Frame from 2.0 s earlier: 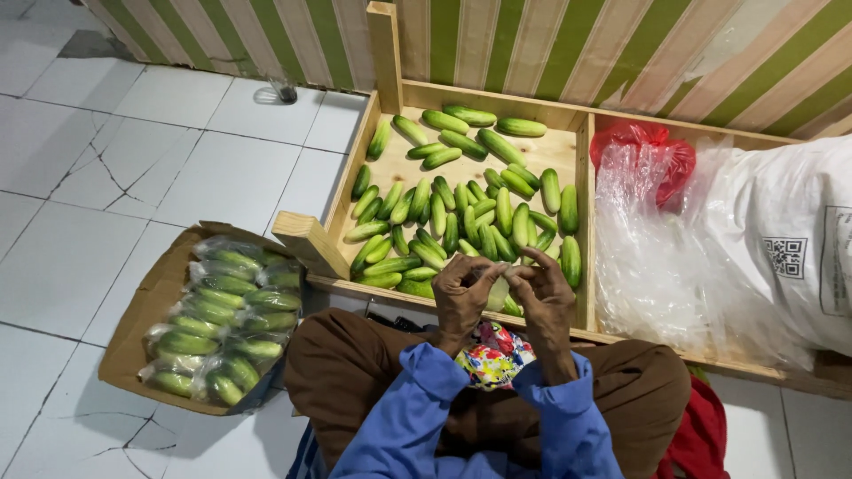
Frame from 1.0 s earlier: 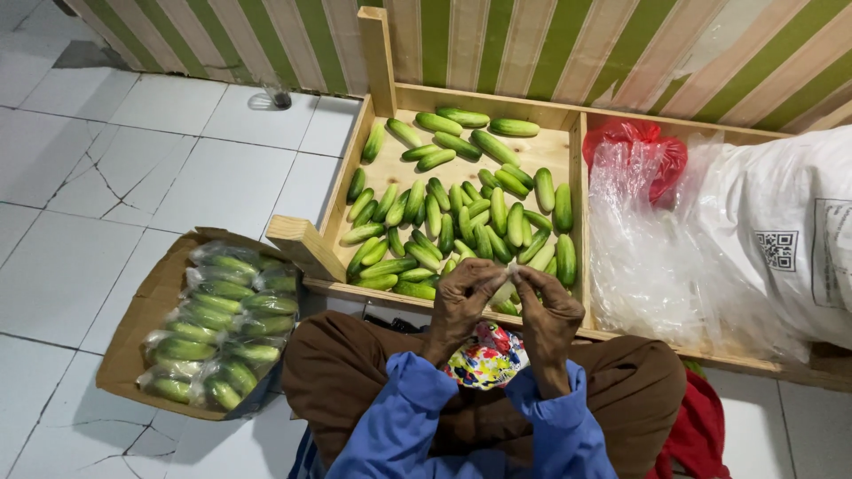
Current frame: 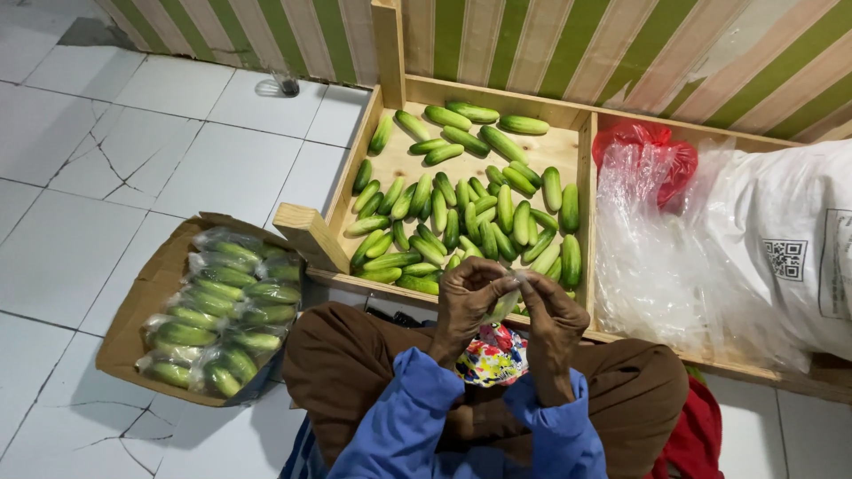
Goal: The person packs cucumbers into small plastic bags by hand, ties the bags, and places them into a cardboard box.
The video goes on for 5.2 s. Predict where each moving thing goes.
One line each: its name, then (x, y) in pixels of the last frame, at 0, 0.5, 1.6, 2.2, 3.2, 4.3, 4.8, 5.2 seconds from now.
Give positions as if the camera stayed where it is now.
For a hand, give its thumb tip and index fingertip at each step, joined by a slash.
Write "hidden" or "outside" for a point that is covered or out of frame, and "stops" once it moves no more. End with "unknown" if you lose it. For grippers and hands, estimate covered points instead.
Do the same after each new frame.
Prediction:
cucumber in a small clear bag: (503, 303) (495, 300) (482, 322) (494, 320) (476, 260) (473, 285) (472, 303) (469, 294)
left hand: (516, 279)/(505, 272) (516, 283)/(511, 273) (505, 292)/(508, 291) (508, 289)/(511, 291) (460, 264)/(481, 276) (474, 298)/(470, 302) (459, 290)/(470, 288) (466, 280)/(467, 272)
right hand: (518, 282)/(520, 276) (516, 290)/(522, 283) (512, 293)/(515, 281) (508, 300)/(510, 278) (491, 253)/(495, 247) (483, 318)/(482, 314) (478, 290)/(474, 281) (472, 277)/(477, 270)

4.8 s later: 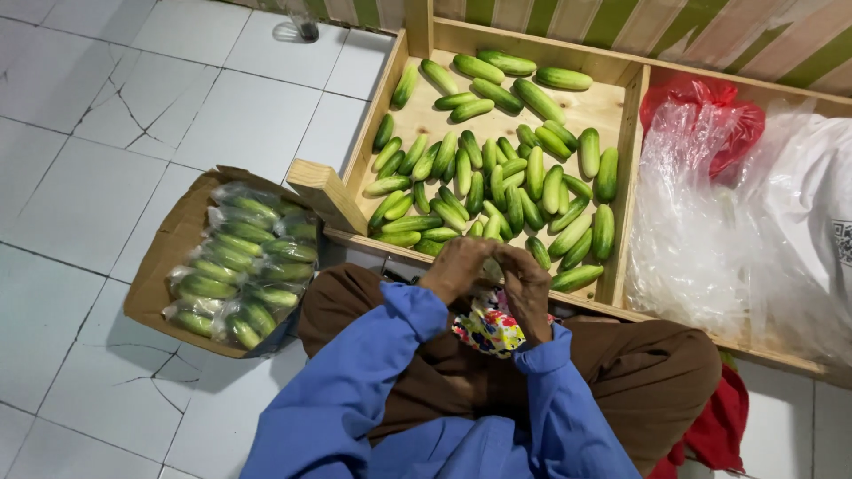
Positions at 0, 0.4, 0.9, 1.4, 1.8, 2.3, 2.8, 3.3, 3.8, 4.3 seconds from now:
cucumber in a small clear bag: (491, 270) (489, 261) (485, 260) (492, 261) (481, 256) (473, 255) (466, 253) (465, 258) (456, 256) (439, 253)
left hand: (479, 256)/(490, 254) (486, 246)/(488, 238) (489, 240)/(488, 237) (494, 249)/(497, 236) (478, 241)/(478, 232) (466, 238)/(472, 245) (464, 232)/(464, 233) (466, 230)/(463, 232) (459, 239)/(457, 231) (438, 236)/(435, 235)
right hand: (499, 258)/(495, 248) (493, 243)/(499, 236) (489, 253)/(489, 237) (492, 243)/(491, 250) (481, 253)/(480, 238) (477, 240)/(480, 234) (465, 246)/(468, 234) (461, 241)/(463, 236) (457, 243)/(453, 237) (443, 241)/(441, 231)

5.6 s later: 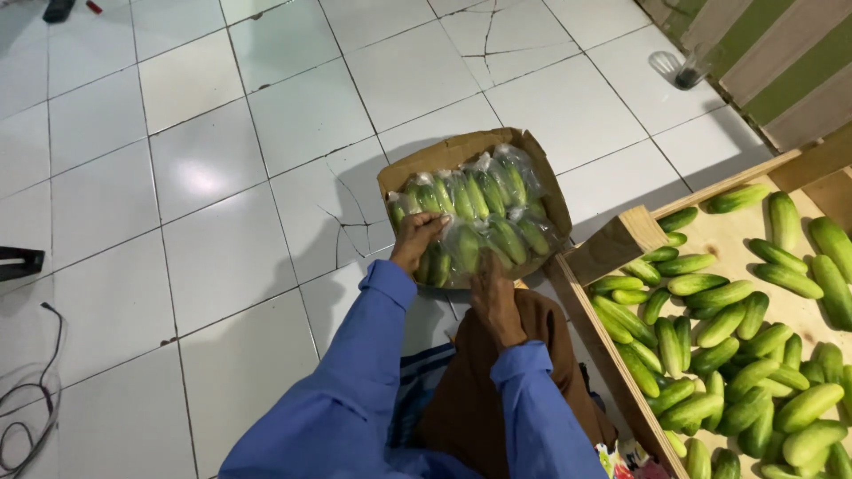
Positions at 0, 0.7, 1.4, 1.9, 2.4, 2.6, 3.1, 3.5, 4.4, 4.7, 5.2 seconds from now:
cucumber in a small clear bag: (466, 250) (456, 249) (457, 247) (454, 246) (472, 268) stops
colorful floral cloth: (623, 464) (623, 464) (623, 464) (623, 464) (623, 464) (623, 464) (623, 464) (623, 464) (623, 464) outside outside
pale green cucumber: (759, 428) (759, 428) (759, 428) (759, 428) (759, 428) (759, 428) (759, 428) (759, 428) (787, 458) (741, 445) outside
left hand: (448, 216)/(448, 220) (434, 226)/(433, 220) (433, 220)/(434, 217) (429, 219)/(433, 218) (459, 225)/(470, 217) (510, 253)/(521, 247) (624, 333)/(642, 330) (706, 395)/(719, 393) (723, 422)/(723, 408) (703, 397)/(704, 391) (707, 418)/(706, 405)
right hand: (469, 279)/(484, 246) (449, 286)/(451, 262) (437, 279)/(451, 270) (438, 283)/(450, 273) (487, 305)/(489, 273) (492, 322)/(492, 295) (587, 390)/(601, 358) (692, 416)/(717, 428) (707, 440)/(738, 442) (623, 458)/(655, 474) outside

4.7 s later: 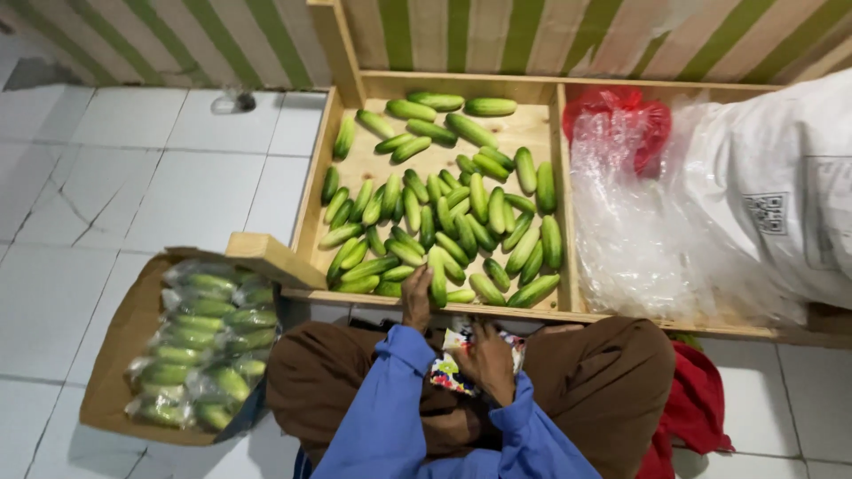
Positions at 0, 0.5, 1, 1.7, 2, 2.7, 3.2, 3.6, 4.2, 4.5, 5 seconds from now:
colorful floral cloth: (462, 362) (469, 348) (456, 332) (464, 301) (435, 368) (483, 319) (470, 332) (468, 333) (465, 303) stops
pale green cucumber: (437, 278) (439, 290) (460, 296) (451, 336) (444, 299) (464, 307) (458, 297) (439, 291) (493, 283) (538, 250) (565, 230)
left hand: (429, 264)/(433, 257) (427, 279)/(427, 270) (452, 293)/(452, 289) (458, 304)/(462, 296) (441, 289)/(447, 278) (456, 312)/(455, 294) (451, 281)/(475, 300) (418, 284)/(440, 289) (477, 276)/(485, 280) (525, 246)/(524, 250) (553, 227)/(550, 236)
right hand: (447, 344)/(470, 326) (481, 330)/(484, 315) (482, 325)/(485, 310) (478, 293)/(476, 280) (466, 357)/(448, 337) (475, 306)/(466, 297) (465, 347)/(469, 351) (474, 351)/(475, 332) (524, 302)/(522, 300) (574, 236)/(588, 221) (583, 219)/(582, 211)

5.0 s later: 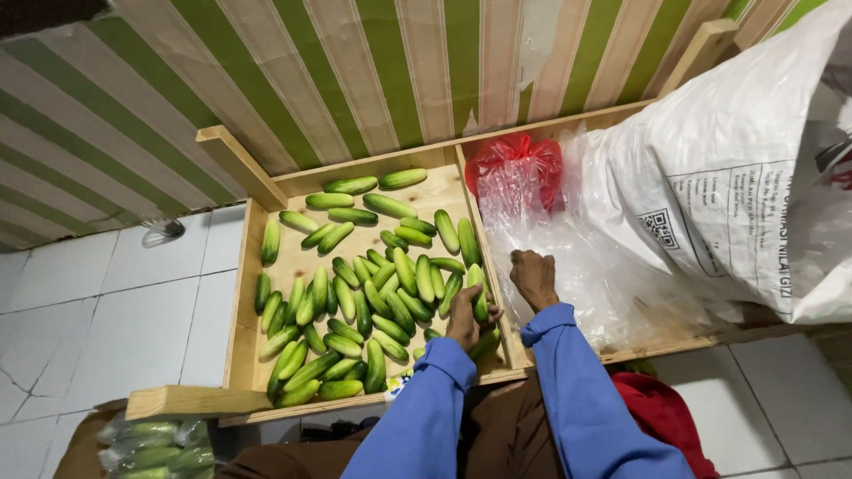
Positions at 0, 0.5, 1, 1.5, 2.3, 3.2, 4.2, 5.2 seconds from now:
pale green cucumber: (477, 293) (477, 294) (470, 293) (397, 337) (360, 367) (437, 334) (403, 342) (405, 402)
small clear plastic bag: hidden (519, 241) (471, 254) (410, 322) (360, 339) (362, 340) (345, 345) (368, 362)
left hand: (482, 282)/(483, 291) (481, 281)/(489, 292) (465, 281)/(480, 282) (388, 328)/(404, 318) (365, 362)/(366, 352) (353, 354)/(337, 331) (380, 377)/(359, 348) (385, 377)/(384, 366)
right hand: (515, 263)/(513, 255) (512, 256)/(515, 259) (500, 287)/(488, 271) (440, 359)/(420, 358) (368, 390)/(373, 365) (426, 341)/(430, 329) (381, 362)/(399, 342) (410, 420)/(412, 388)

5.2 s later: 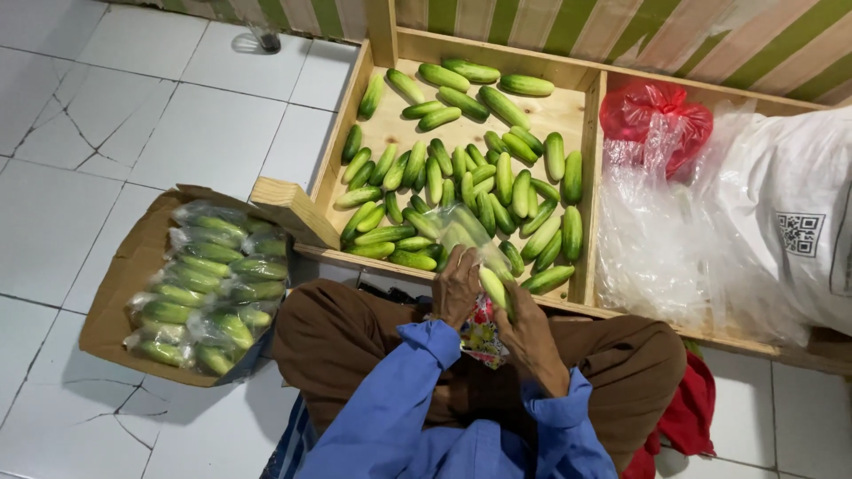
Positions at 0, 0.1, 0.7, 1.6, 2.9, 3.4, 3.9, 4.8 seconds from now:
pale green cucumber: (495, 289) (495, 288) (488, 283) (458, 247) (478, 260) (473, 260) (477, 264) (467, 255)
small clear plastic bag: (466, 241) (466, 240) (460, 246) (463, 256) (479, 256) (473, 256) (479, 260) (469, 251)
left hand: (473, 262)/(475, 252) (473, 263)/(476, 255) (471, 284)/(479, 274) (454, 274)/(459, 259) (468, 242)/(465, 252) (470, 243)/(458, 252) (467, 248)/(468, 250) (456, 235)/(453, 237)
right hand: (496, 306)/(504, 279) (499, 303)/(505, 278) (487, 291)/(499, 290) (501, 274)/(503, 278) (505, 256)/(506, 242) (484, 254)/(490, 247) (499, 250)/(499, 247) (476, 263)/(491, 233)

